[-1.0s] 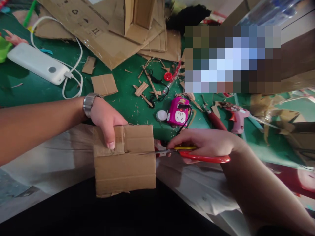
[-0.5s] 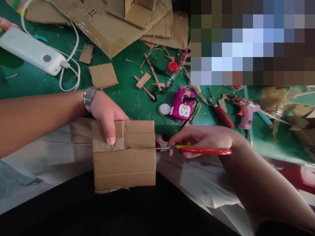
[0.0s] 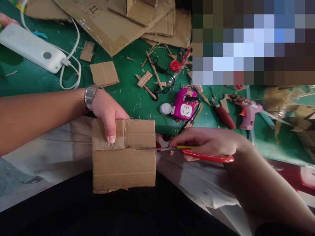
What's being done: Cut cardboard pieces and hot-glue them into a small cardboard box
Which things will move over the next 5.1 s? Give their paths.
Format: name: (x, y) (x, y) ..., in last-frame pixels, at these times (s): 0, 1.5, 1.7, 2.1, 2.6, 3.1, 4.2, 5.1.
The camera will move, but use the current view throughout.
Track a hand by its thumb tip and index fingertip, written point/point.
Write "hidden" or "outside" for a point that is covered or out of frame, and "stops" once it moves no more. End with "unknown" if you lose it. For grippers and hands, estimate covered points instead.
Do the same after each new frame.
red and yellow scissors: (184, 150) (177, 153) (175, 153) (175, 154) (193, 148) (283, 126) (178, 139) (217, 120)
creased cardboard sheet: (125, 158) (125, 158) (124, 158) (125, 158) (138, 154) (155, 81) (143, 82) (176, 74)
small cardboard square: (108, 134) (110, 135) (110, 135) (109, 135) (118, 137) (127, 94) (133, 116) (126, 98)
left hand: (108, 151)/(125, 156) (110, 150)/(125, 157) (110, 150)/(125, 158) (108, 149)/(124, 155) (121, 151)/(135, 147) (139, 95)/(145, 92) (145, 112)/(146, 103) (137, 90)/(133, 93)
right hand: (180, 160)/(172, 159) (172, 164)/(165, 160) (170, 164)/(165, 162) (172, 165)/(162, 161) (192, 157)/(173, 146) (290, 125)/(231, 113) (172, 138)/(163, 136) (201, 113)/(195, 109)

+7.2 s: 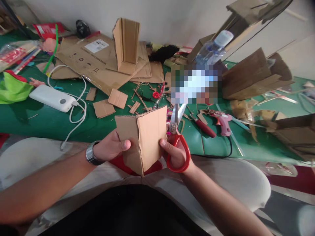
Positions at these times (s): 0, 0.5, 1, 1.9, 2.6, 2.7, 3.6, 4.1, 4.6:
red and yellow scissors: (176, 136) (165, 137) (177, 134) (161, 161) (160, 162) (161, 162) (156, 154) (154, 149) (155, 147)
creased cardboard sheet: (142, 140) (140, 144) (142, 132) (126, 109) (130, 117) (131, 114) (138, 128) (138, 124) (138, 124)
left hand: (129, 144)/(145, 131) (130, 145)/(151, 138) (130, 127)/(135, 127) (115, 109)/(116, 102) (122, 117)/(122, 105) (118, 119)/(122, 115) (132, 131)/(133, 129) (135, 128)/(131, 126) (135, 126)/(134, 127)
right hand: (159, 138)/(156, 129) (151, 140)/(154, 134) (159, 133)/(164, 128) (154, 166)/(147, 163) (153, 173)/(139, 157) (153, 178)/(137, 157) (153, 159)/(153, 154) (150, 152)/(153, 150) (152, 149)/(155, 149)

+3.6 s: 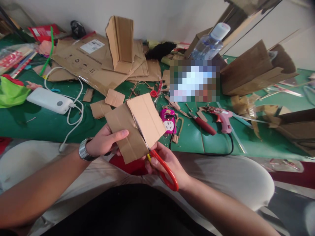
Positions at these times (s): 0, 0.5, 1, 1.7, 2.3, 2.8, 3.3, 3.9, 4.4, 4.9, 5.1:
red and yellow scissors: (153, 154) (151, 149) (152, 147) (152, 145) (151, 145) (150, 147) (149, 149) (147, 148) stops
left hand: (129, 131)/(130, 129) (131, 128)/(128, 126) (131, 126)/(131, 127) (135, 130)/(136, 128) (132, 127)/(133, 123) (126, 118)/(122, 115) (121, 116)/(121, 106) (121, 116)/(121, 107) (121, 116)/(122, 107) stops
right hand: (149, 159)/(151, 154) (147, 152)/(151, 150) (148, 149)/(153, 149) (148, 146)/(150, 147) (146, 148)/(149, 145) (145, 152)/(146, 144) (145, 153)/(148, 148) (143, 154)/(149, 149) (143, 151)/(147, 149) (142, 152)/(147, 150) (141, 153)/(146, 150)

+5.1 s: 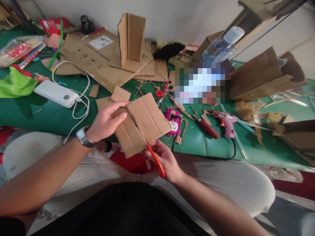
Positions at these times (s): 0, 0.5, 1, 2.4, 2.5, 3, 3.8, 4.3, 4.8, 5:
red and yellow scissors: (149, 147) (149, 147) (149, 146) (159, 144) (159, 144) (158, 145) (166, 141) stops
creased cardboard sheet: (138, 126) (139, 127) (139, 127) (137, 170) (138, 169) (136, 175) (146, 146) stops
small cardboard square: (121, 94) (121, 94) (121, 94) (121, 94) (121, 94) (121, 94) (121, 94) (123, 97) (101, 100) (105, 103)
left hand: (128, 113)/(130, 104) (130, 115)/(133, 105) (129, 114)/(130, 110) (149, 142)/(143, 142) (150, 143)/(144, 142) (150, 147)/(145, 148) (120, 107)/(113, 86) (122, 104)/(129, 87) (107, 106)/(104, 89) (110, 111)/(107, 97)
right hand: (145, 151)/(150, 149) (146, 150)/(149, 150) (145, 149)/(149, 149) (143, 153)/(151, 141) (143, 153)/(151, 142) (143, 153)/(151, 141) (151, 146)/(159, 135) (148, 149)/(157, 136) (150, 147)/(158, 135) (149, 147)/(158, 135)

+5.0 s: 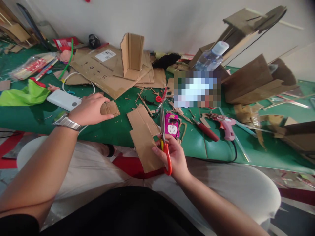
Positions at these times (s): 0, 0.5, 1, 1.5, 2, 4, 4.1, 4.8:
red and yellow scissors: (165, 144) (164, 144) (164, 144) (165, 144) (165, 143) (148, 151) (148, 151) (157, 149)
creased cardboard sheet: (146, 149) (145, 149) (145, 149) (146, 149) (146, 149) (141, 157) (141, 156) (144, 145)
small cardboard square: (109, 109) (112, 110) (113, 111) (118, 121) (117, 120) hidden hidden (137, 140)
flat cardboard square: (116, 111) (115, 112) (115, 113) (121, 122) (121, 121) (116, 121) stops
left hand: (113, 116)/(110, 103) (116, 118)/(113, 105) (117, 119)/(115, 108) (120, 129)/(123, 116) (123, 131)/(125, 114) (141, 160)/(146, 156) (142, 160)/(146, 155) (147, 163)/(144, 133)
right hand: (149, 149)/(158, 138) (149, 150)/(157, 139) (150, 149)/(158, 138) (150, 149)/(158, 138) (150, 149)/(158, 138) (142, 163)/(144, 145) (143, 162)/(144, 145) (143, 162)/(153, 141)

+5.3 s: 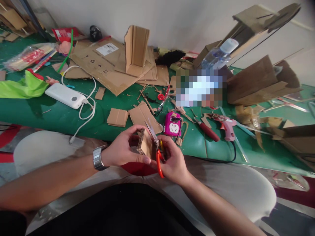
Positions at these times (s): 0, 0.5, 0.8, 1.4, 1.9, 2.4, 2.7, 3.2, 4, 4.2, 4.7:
red and yellow scissors: (158, 149) (157, 150) (157, 150) (158, 149) (157, 149) (158, 149) (158, 150) (151, 151) (160, 156) (202, 148) (161, 157)
creased cardboard sheet: (147, 144) (148, 146) (149, 146) (149, 146) (148, 146) (148, 145) (149, 146) (144, 156) (147, 144) (150, 133) (134, 111)
small cardboard square: (141, 140) (143, 142) (143, 144) (143, 143) (143, 143) (142, 142) (142, 141) (139, 140) (135, 137) (134, 137) (120, 119)
left hand: (151, 165)/(148, 133) (153, 168)/(148, 134) (153, 170)/(150, 135) (153, 170)/(151, 134) (153, 168)/(150, 135) (152, 168)/(149, 132) (150, 166)/(149, 131) (149, 149)/(150, 141) (152, 152)/(155, 151) (144, 134)/(143, 137) (125, 111)/(124, 118)
right hand: (143, 161)/(154, 140) (144, 164)/(153, 140) (143, 164)/(153, 141) (144, 163)/(154, 140) (144, 162)/(153, 140) (144, 161)/(153, 140) (145, 159)/(154, 140) (149, 157)/(148, 145) (153, 158)/(158, 148) (179, 156)/(185, 142) (150, 160)/(150, 156)

